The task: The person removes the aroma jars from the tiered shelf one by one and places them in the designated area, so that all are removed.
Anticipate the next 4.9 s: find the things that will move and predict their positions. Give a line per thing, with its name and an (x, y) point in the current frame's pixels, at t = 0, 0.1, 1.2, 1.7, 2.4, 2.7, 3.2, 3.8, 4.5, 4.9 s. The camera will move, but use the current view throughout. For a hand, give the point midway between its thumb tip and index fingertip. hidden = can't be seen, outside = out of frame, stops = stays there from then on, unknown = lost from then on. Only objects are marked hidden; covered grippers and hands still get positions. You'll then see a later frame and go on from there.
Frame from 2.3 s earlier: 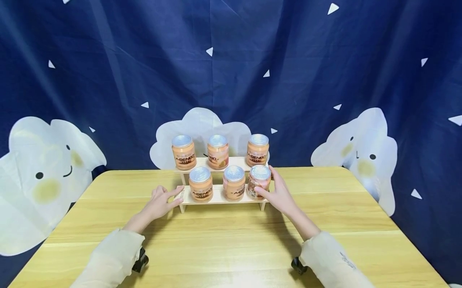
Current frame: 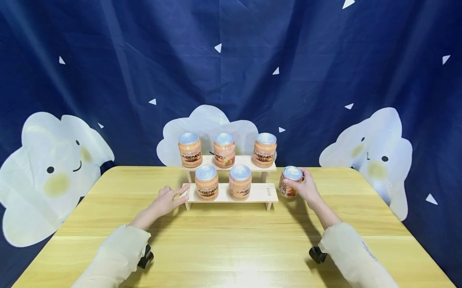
orange aroma jar: (240, 182) (240, 182) (240, 182) (240, 182) (240, 182) (241, 182) (244, 183) (267, 186) (301, 190) (312, 188)
right hand: (291, 175) (291, 175) (295, 171) (287, 169) (248, 177) (240, 175) (241, 176) (267, 179) (303, 182) (315, 180)

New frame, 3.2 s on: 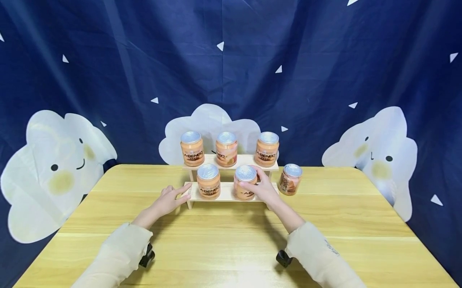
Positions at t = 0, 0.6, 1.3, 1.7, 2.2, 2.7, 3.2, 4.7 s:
orange aroma jar: (245, 182) (269, 186) (303, 190) (314, 188) (313, 184) stops
right hand: (243, 175) (269, 179) (305, 182) (317, 180) (316, 176) (318, 174) (327, 168) (220, 179)

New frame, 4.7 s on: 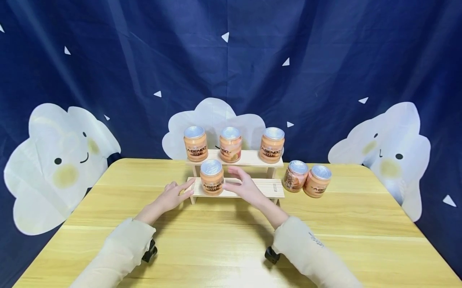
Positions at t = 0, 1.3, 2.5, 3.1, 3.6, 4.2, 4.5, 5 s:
orange aroma jar: (212, 177) (236, 179) (325, 192) (345, 189) (340, 184) stops
right hand: (223, 176) (233, 171) (328, 184) (347, 181) (341, 176) (348, 165) (336, 154) (300, 143)

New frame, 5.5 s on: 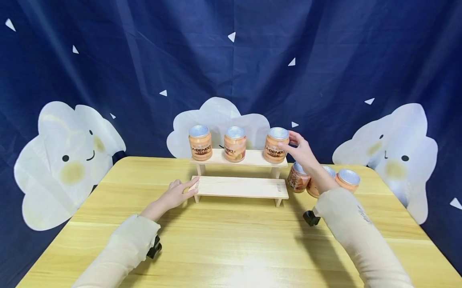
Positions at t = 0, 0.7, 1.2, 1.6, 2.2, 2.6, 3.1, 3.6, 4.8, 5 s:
orange aroma jar: (276, 145) (280, 148) (296, 161) (305, 177) (305, 193) (303, 195) stops
right hand: (283, 137) (281, 138) (298, 151) (308, 168) (308, 184) (306, 186) (312, 178) (288, 161) (232, 134) (235, 136)

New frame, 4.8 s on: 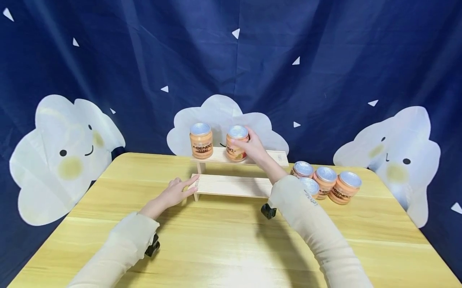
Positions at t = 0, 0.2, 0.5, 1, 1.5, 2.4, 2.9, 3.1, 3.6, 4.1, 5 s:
orange aroma jar: (237, 143) (239, 145) (249, 151) (295, 159) (339, 173) (331, 201) stops
right hand: (233, 133) (237, 135) (248, 142) (297, 149) (342, 162) (334, 193) (336, 188) (334, 175) (283, 157) (233, 148) (201, 133)

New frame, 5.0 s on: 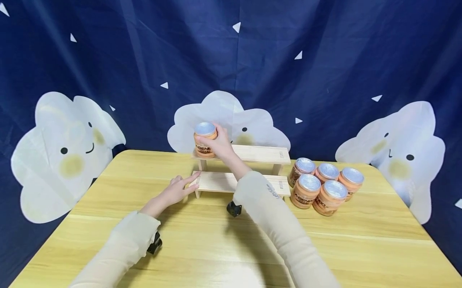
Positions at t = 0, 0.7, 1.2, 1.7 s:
orange aroma jar: (206, 139) (267, 148) (325, 160) (369, 178)
right hand: (201, 130) (267, 139) (325, 150) (374, 170)

